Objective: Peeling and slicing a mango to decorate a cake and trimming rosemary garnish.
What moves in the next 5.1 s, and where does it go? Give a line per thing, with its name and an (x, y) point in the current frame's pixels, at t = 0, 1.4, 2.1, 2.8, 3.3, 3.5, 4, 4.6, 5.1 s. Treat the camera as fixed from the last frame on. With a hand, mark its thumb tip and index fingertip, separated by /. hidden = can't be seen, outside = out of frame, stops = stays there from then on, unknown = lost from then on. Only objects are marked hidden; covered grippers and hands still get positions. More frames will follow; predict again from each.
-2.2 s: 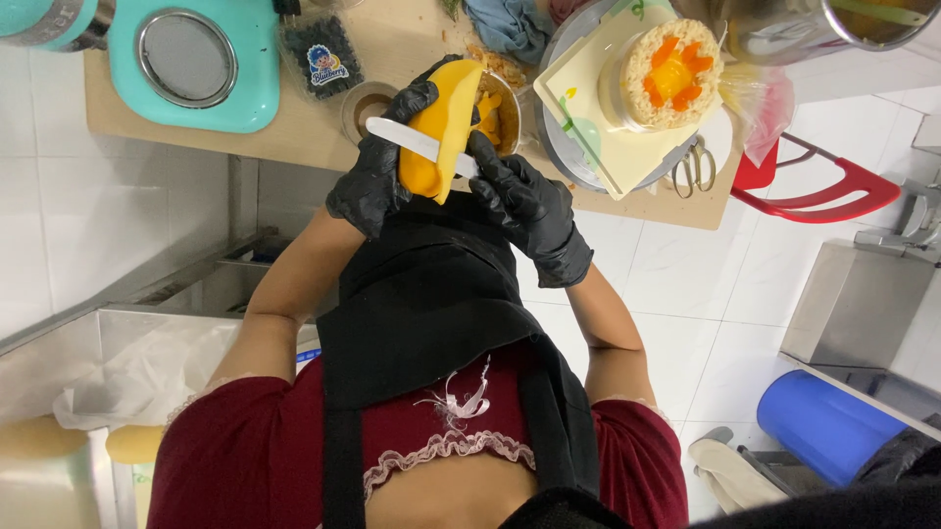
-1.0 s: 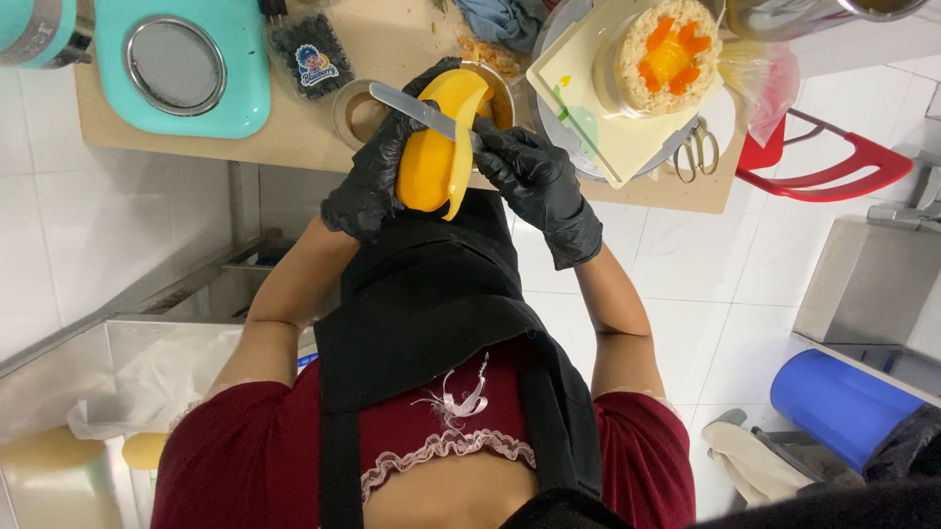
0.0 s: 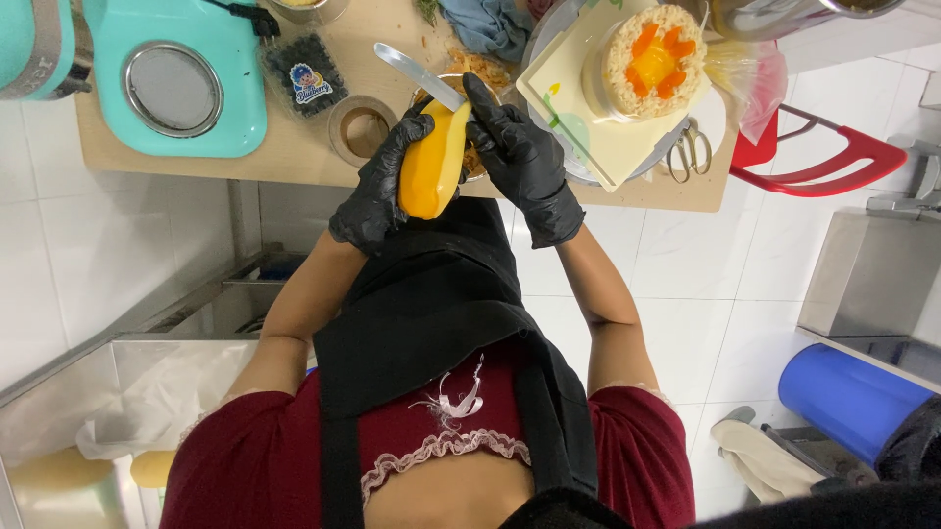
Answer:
large yellow mango: (434, 159) (344, 127) (421, 109) (434, 108) (426, 118) (442, 129) hidden hidden hidden
long knife with wooden handle: (451, 98) (535, 106) (440, 192) (432, 181) (447, 174) (437, 168) (452, 160) (450, 148) (467, 152)
left hand: (420, 122)/(438, 100) (349, 93)/(376, 86) (395, 87)/(405, 59) (414, 80)/(414, 49) (413, 93)/(419, 58) (424, 102)/(430, 63) unknown
right hand: (472, 133)/(474, 83) (540, 121)/(505, 107) (468, 208)/(466, 164) (467, 200)/(464, 155) (476, 198)/(475, 154) (468, 193)/(471, 149) (481, 180)/(485, 137) (484, 172)/(489, 126) (496, 172)/(498, 130)

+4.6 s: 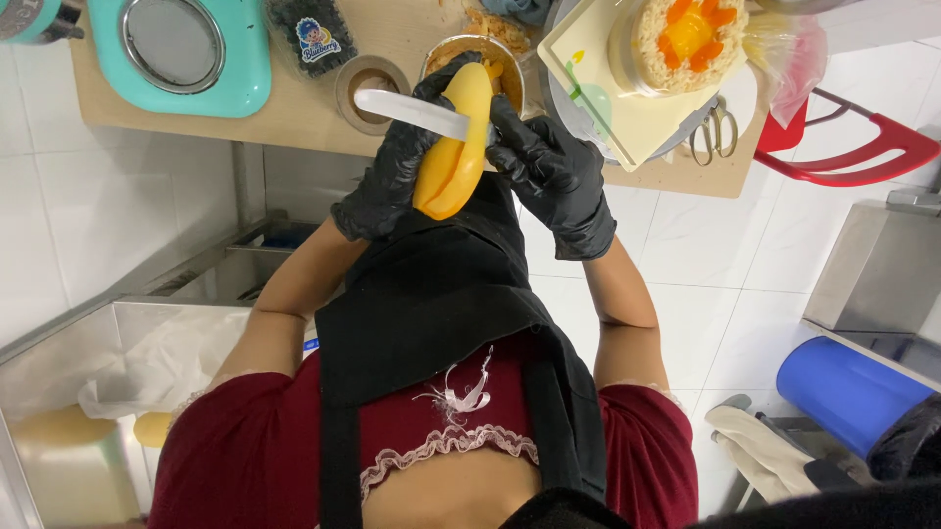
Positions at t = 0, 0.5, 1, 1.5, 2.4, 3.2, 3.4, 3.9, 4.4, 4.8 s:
large yellow mango: hidden hidden (450, 171) (453, 182) (426, 102) (434, 79) (444, 69) (445, 67) (453, 88) (467, 110)
long knife with wooden handle: (457, 126) (475, 131) (478, 124) (487, 122) (478, 120) (450, 178) (461, 170) (470, 165) (475, 166) (478, 166)
right hand: (492, 153)/(498, 103) (505, 153)/(507, 109) (513, 150)/(508, 111) (518, 146)/(495, 114) (500, 121)/(481, 139) (475, 208)/(477, 161) (485, 201)/(488, 156) (500, 199)/(502, 150) (503, 192)/(500, 148) (506, 190)/(501, 151)

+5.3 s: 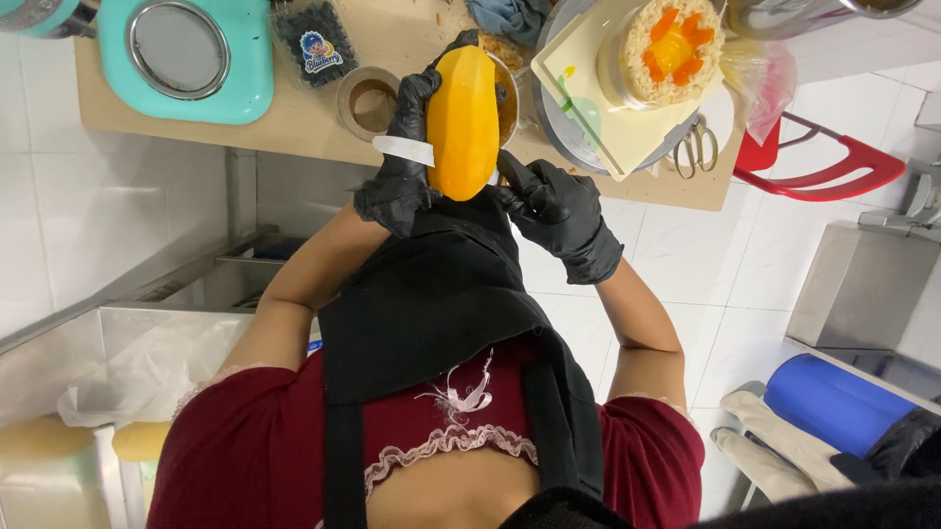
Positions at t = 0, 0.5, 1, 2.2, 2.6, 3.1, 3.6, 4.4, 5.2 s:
large yellow mango: (462, 123) (461, 127) (458, 129) (461, 126) (461, 129) (449, 125) (447, 130) (443, 90) (396, 25)
long knife with wooden handle: (473, 168) (480, 165) (480, 158) (495, 147) (488, 151) (484, 150) (481, 148) (493, 54) (509, 66)
cut mango chunk: hidden hidden hidden hidden hidden hidden hidden (457, 129) (486, 119)
left hand: (426, 73)/(462, 54) (434, 72)/(475, 72) (435, 67)/(479, 66) (363, 30)/(421, 35) (385, 41)/(438, 49) (426, 66)/(471, 76) (430, 76)/(473, 88) (407, 56)/(434, 21) outside
right hand: (501, 191)/(502, 151) (507, 188)/(506, 149) (505, 181)/(507, 147) (539, 183)/(520, 166) (520, 183)/(512, 171) (516, 180)/(506, 175) (507, 177)/(501, 180) (472, 141)/(513, 69) (511, 112)/(484, 81)

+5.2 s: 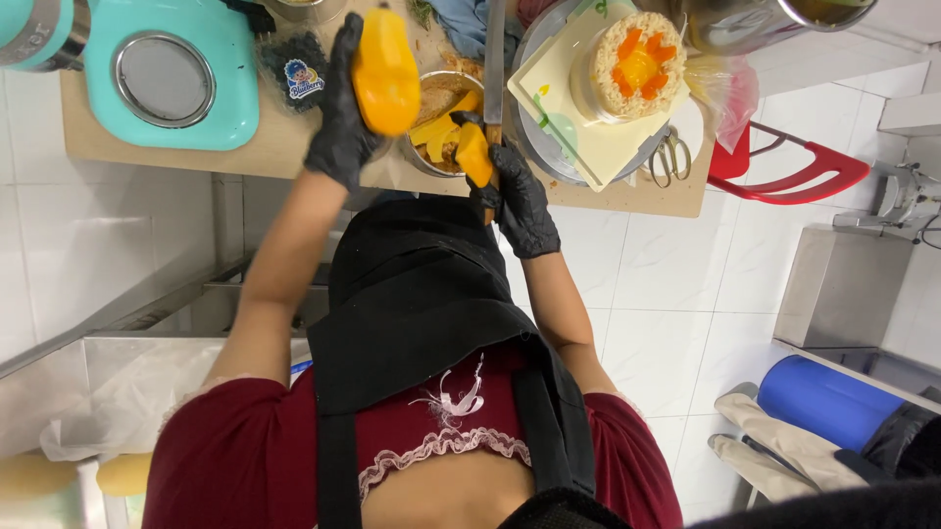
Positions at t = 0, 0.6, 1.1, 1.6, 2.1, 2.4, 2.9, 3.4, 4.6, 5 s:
large yellow mango: (385, 72) (384, 36) (445, 43) stops
long knife with wooden handle: (493, 106) (502, 120) (540, 60) (561, 106) (579, 116) (577, 118) (570, 111) (619, 118) (607, 159) (626, 190)
cut mango chunk: (473, 154) (470, 169) (478, 63) (534, 82) (561, 90) (566, 107) (573, 110) (572, 121) (587, 180) (565, 202)
left hand: (341, 28)/(383, 12) (399, 28)/(382, 7) (443, 62)/(483, 66) (528, 83)/(528, 50) (555, 90)/(559, 61) (553, 109)/(552, 83) (560, 120)/(560, 84) (569, 96)/(581, 85) (606, 170)/(610, 161) (588, 193)/(594, 187)
right hand: (496, 148)/(470, 119) (488, 157)/(471, 137) (497, 88)/(512, 52) (583, 139)/(575, 88) (595, 154)/(592, 94) (600, 149)/(593, 96) (587, 140)/(586, 96) (646, 141)/(611, 109) (638, 186)/(628, 137) (631, 217)/(610, 171)

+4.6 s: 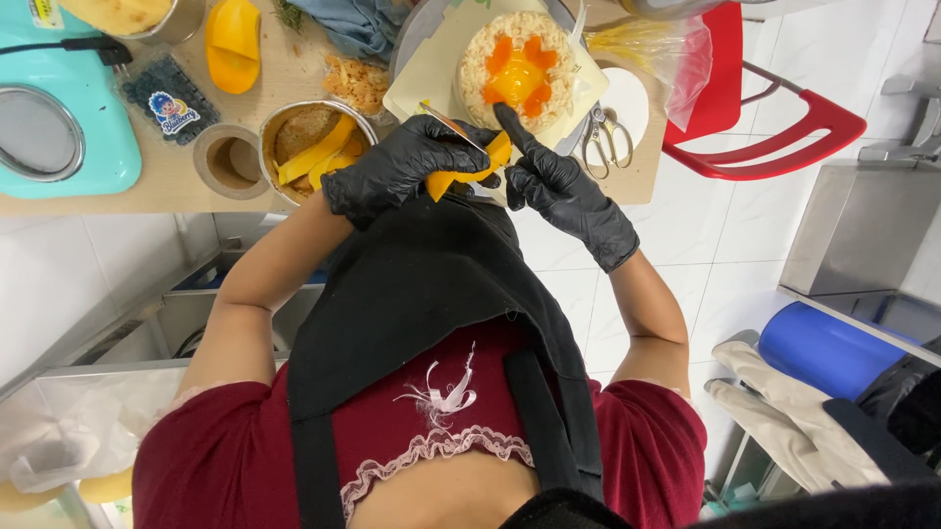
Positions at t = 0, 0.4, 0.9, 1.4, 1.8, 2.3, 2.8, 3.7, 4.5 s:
long knife with wooden handle: (478, 145) (508, 177) (535, 94) (516, 75) (520, 79) (514, 70) (510, 117) (465, 136) (490, 90)
cut mango chunk: (462, 170) (454, 193) (481, 162) (446, 163) (420, 166) (417, 162) (423, 149) (426, 157) (449, 150)
small mango cube: hidden (481, 166) (519, 123) hidden hidden hidden hidden hidden hidden
small mango cube: hidden hidden hidden hidden hidden hidden hidden (466, 126) (494, 104)
left hand: (476, 160)/(491, 145) (473, 182)/(489, 171) (504, 160)/(513, 144) (470, 157)/(484, 128) (441, 153)/(453, 133) (436, 144)/(449, 124) (425, 129)/(442, 113) (442, 137)/(455, 115) (468, 128)/(477, 111)
right hand: (513, 175)/(502, 117) (511, 209)/(494, 155) (523, 131)/(517, 113) (520, 103)/(527, 90) (524, 110)/(531, 85) (521, 96)/(525, 72) (496, 149)/(488, 92) (485, 151)/(468, 101) (493, 122)/(498, 95)

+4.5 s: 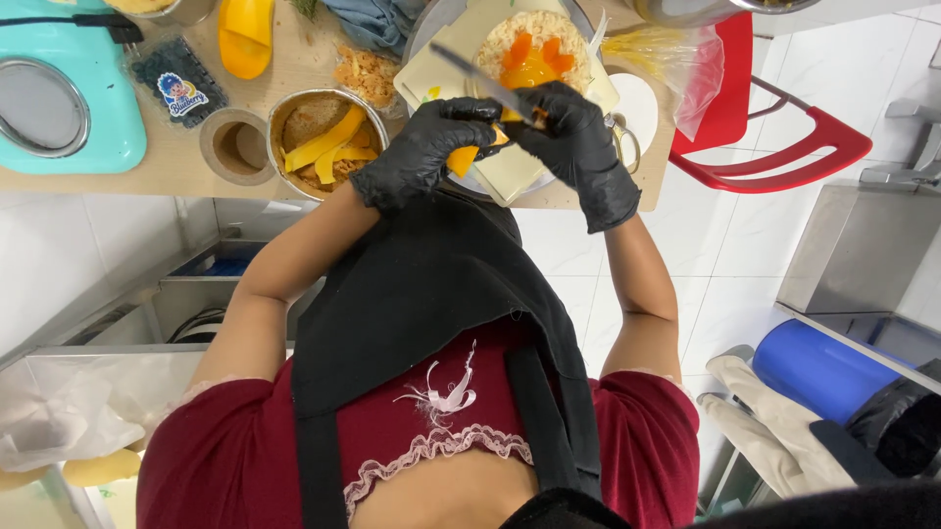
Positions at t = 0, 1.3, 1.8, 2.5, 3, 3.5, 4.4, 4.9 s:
long knife with wooden handle: (509, 98) (517, 51) (483, 99) (546, 28) (544, 34) (547, 23) (410, 117) (411, 124)
cut mango chunk: (465, 156) (427, 147) (442, 148) (434, 150) (414, 132) (402, 112) (391, 91) (404, 115)
small mango cube: (512, 113) hidden hidden (508, 80) stops
small mango cube: hidden (454, 120) (476, 112) hidden hidden (538, 41) (526, 56) (526, 56)
left hand: (485, 135)/(494, 118) (441, 122)/(454, 94) (453, 121)/(464, 90) (454, 121)/(469, 87) (408, 91)/(440, 72) (383, 76)/(414, 39) (348, 66)/(369, 12) (356, 92)/(382, 32)
right hand: (510, 131)/(517, 104) (512, 76)/(526, 53) (481, 134)/(482, 92) (533, 60)/(558, 36) (543, 52)/(557, 41) (529, 61)/(557, 19) (424, 152)/(422, 98) (431, 151)/(430, 109)

